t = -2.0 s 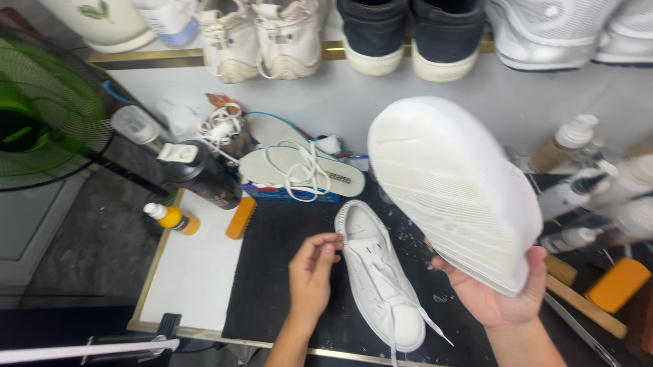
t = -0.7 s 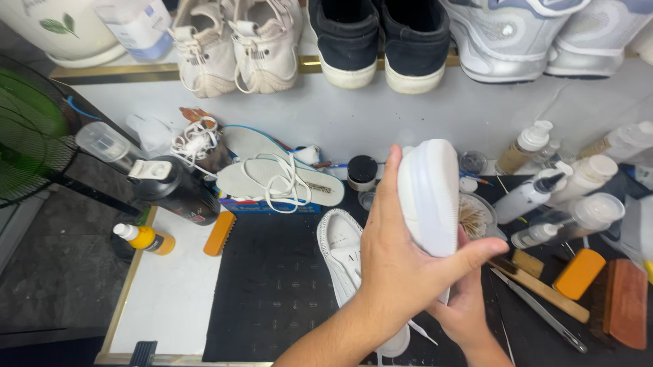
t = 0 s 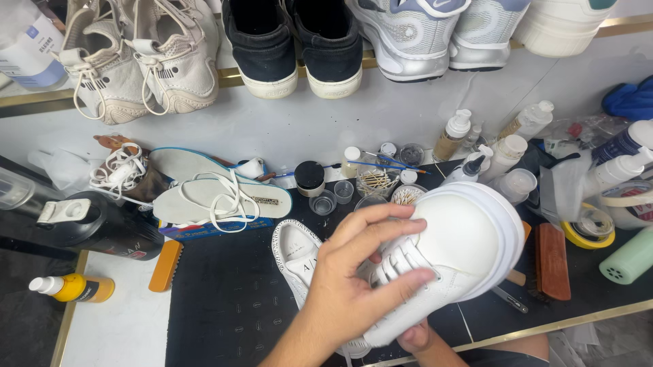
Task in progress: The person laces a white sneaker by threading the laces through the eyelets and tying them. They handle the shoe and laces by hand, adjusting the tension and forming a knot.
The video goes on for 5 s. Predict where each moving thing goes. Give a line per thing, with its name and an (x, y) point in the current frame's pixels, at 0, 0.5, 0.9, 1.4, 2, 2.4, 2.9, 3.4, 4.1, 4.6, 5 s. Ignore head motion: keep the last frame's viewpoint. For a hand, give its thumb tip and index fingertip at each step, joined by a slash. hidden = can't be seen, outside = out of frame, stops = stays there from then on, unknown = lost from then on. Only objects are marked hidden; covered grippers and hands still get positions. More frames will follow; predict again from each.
white sneaker, fully laced: (439, 260) (416, 283) (389, 273) (222, 336) (177, 352) (170, 358) (220, 295) stops
white sneaker, partly laced: (300, 263) (300, 263) (300, 263) (300, 263) (286, 292) (296, 283) (312, 278) (313, 274) (328, 259) (339, 255) (322, 250)
white flat shoelace: (274, 311) (274, 311) (274, 311) (274, 311) (274, 311) (274, 311) (274, 311) (274, 311) (368, 248) (362, 238) (333, 236)
left hand: (426, 282)/(418, 229) (409, 249)/(396, 198) (366, 242)/(333, 188) (175, 278)/(175, 260) (125, 313)/(132, 303) (134, 318)/(114, 318) (184, 322)/(158, 306) (298, 282)/(270, 254) (321, 285)/(296, 265) (337, 281)/(326, 251) (307, 260)/(312, 257)
right hand: (410, 332)/(391, 260) (404, 328)/(365, 271) (403, 308)/(360, 287) (359, 355)/(329, 313) (324, 342)/(320, 291) (355, 340)/(333, 277) (361, 327)/(348, 288) (372, 310)/(365, 285) (388, 274)/(387, 269) (399, 291)/(393, 277) (393, 277)/(384, 260)

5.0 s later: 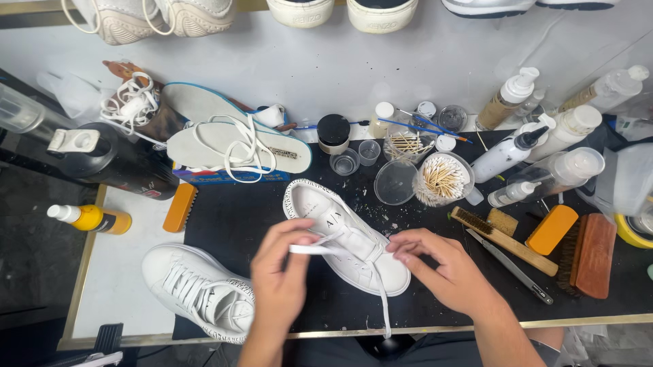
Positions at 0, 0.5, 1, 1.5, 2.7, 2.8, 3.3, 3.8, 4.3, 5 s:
white sneaker, partly laced: (345, 236) (345, 236) (345, 236) (345, 236) (345, 236) (345, 236) (345, 236) (345, 236) (327, 239) (326, 233)
white flat shoelace: (342, 252) (253, 233) (349, 279) (368, 273) (319, 224) (321, 227) (354, 257) (356, 263) (359, 273) (367, 269)
left hand: (308, 242)/(314, 238) (226, 231)/(238, 228) (367, 322)/(385, 315) (300, 280)/(325, 273) (253, 283)/(259, 283) (240, 283)/(246, 285) (255, 284)/(246, 269) (359, 304)/(359, 292) (352, 276)/(346, 272) (355, 266)/(347, 263)
right hand: (401, 259)/(392, 240) (372, 304)/(379, 297) (379, 343)/(380, 329) (465, 303)/(461, 287) (454, 223)/(434, 227) (491, 208)/(472, 215) (513, 240)/(508, 257) (360, 317)/(364, 310) (367, 271)/(366, 253) (362, 263)/(358, 254)

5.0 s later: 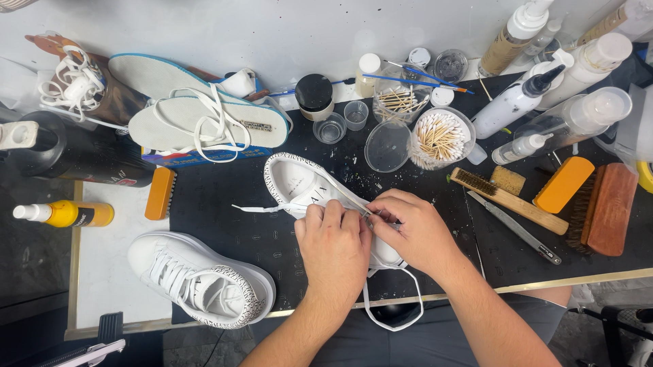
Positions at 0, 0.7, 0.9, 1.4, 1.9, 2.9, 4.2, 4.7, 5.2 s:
white sneaker, partly laced: (332, 206) (335, 209) (335, 211) (337, 209) (339, 210) (341, 210) (326, 219) stops
white flat shoelace: (386, 270) (399, 230) (435, 205) (393, 216) (402, 197) (396, 201) (440, 218) (445, 217) (449, 215)
left hand: (364, 224)/(356, 220) (360, 220)/(359, 212) (358, 222)/(358, 213) (356, 237)/(366, 218) (363, 267)/(358, 258) (368, 241)/(358, 236) (344, 243)/(344, 231) (352, 244)/(348, 233) (345, 235)/(342, 227)
right hand: (372, 221)/(368, 210) (548, 157)/(538, 159) outside (388, 223)/(383, 202) (451, 182)/(446, 179) (465, 184)/(464, 185) (377, 228)/(374, 222) (368, 239)/(363, 229) (364, 226)/(366, 226)

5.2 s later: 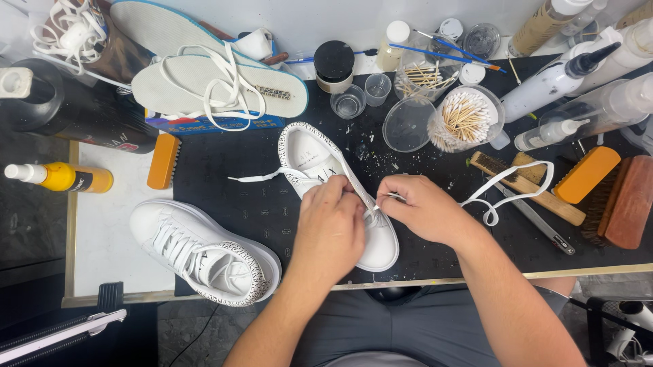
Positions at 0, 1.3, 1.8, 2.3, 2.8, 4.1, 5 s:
white sneaker, partly laced: (339, 196) (353, 188) stops
white flat shoelace: (474, 198) (486, 187) (457, 198) (386, 238) (381, 250) (415, 226) (395, 235)
left hand: (362, 212)/(359, 204) (357, 204)/(350, 184) (371, 249)/(371, 239) (204, 239)/(211, 229) (55, 273)/(79, 269) (435, 260)/(398, 214) (220, 328)/(218, 361)
right hand: (380, 204)/(382, 204) (398, 201)/(406, 183) (380, 247)/(372, 231) (435, 229)/(434, 221) (496, 224)/(510, 218) (414, 220)/(425, 216) (487, 180)/(485, 175)

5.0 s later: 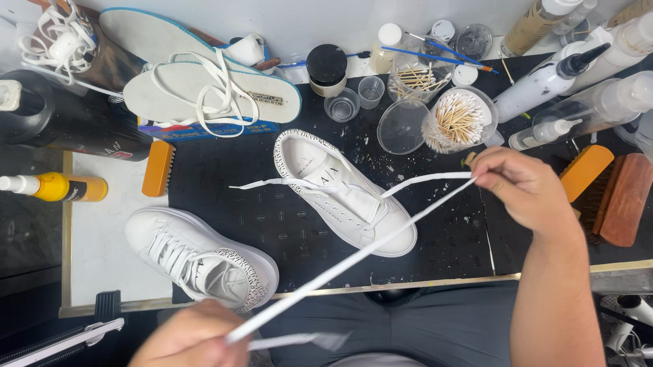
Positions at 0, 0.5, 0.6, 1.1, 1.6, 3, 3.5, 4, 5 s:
white flat shoelace: (388, 238) (380, 223) (414, 205) (429, 289) (408, 272) (440, 204) (385, 200) (383, 204) (390, 181)
left hand: (215, 337)/outside (299, 332)/(279, 333) (343, 338)/(319, 330) (326, 286)/(344, 270) (336, 246)/(351, 257) (352, 233)/(373, 248) (361, 224)/(361, 200) (377, 214)/(377, 189) (372, 209)/(363, 200)
right hand: (478, 180)/(476, 175) (439, 250)/(425, 192) (376, 341)/(358, 276) (505, 307)/(501, 294) (441, 270)/(433, 245) (367, 224)/(368, 219) (393, 185)/(393, 182) (405, 184)/(394, 184) (359, 226)/(356, 216)

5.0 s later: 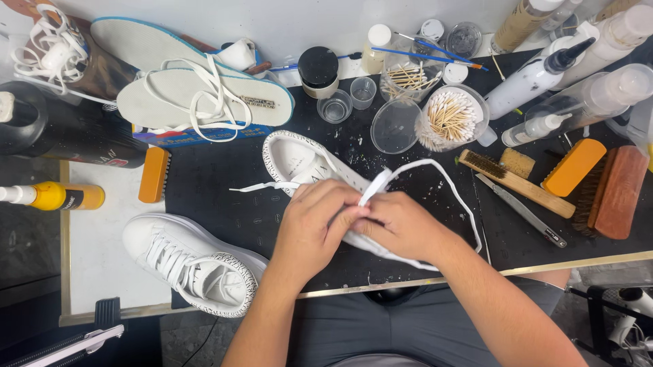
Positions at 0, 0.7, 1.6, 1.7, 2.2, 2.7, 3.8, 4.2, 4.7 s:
white flat shoelace: (383, 181) (359, 197) (373, 184) (370, 183) (368, 197) (369, 177) (358, 201) (344, 205) (370, 179)
left hand: (364, 211)/(355, 201) (348, 184)/(347, 173) (364, 203)/(357, 195) (355, 191)/(350, 185) (349, 175)/(348, 171) (361, 194)/(355, 188) (343, 178)/(338, 182) (330, 176)/(332, 173) (356, 189)/(346, 185)
right hand: (353, 227)/(351, 217) (358, 220)/(354, 202) (420, 235)/(417, 230) (424, 244)/(422, 238) (382, 295)/(378, 271) (367, 192)/(368, 188) (423, 252)/(419, 236) (363, 221)/(362, 192) (380, 166)/(382, 163)

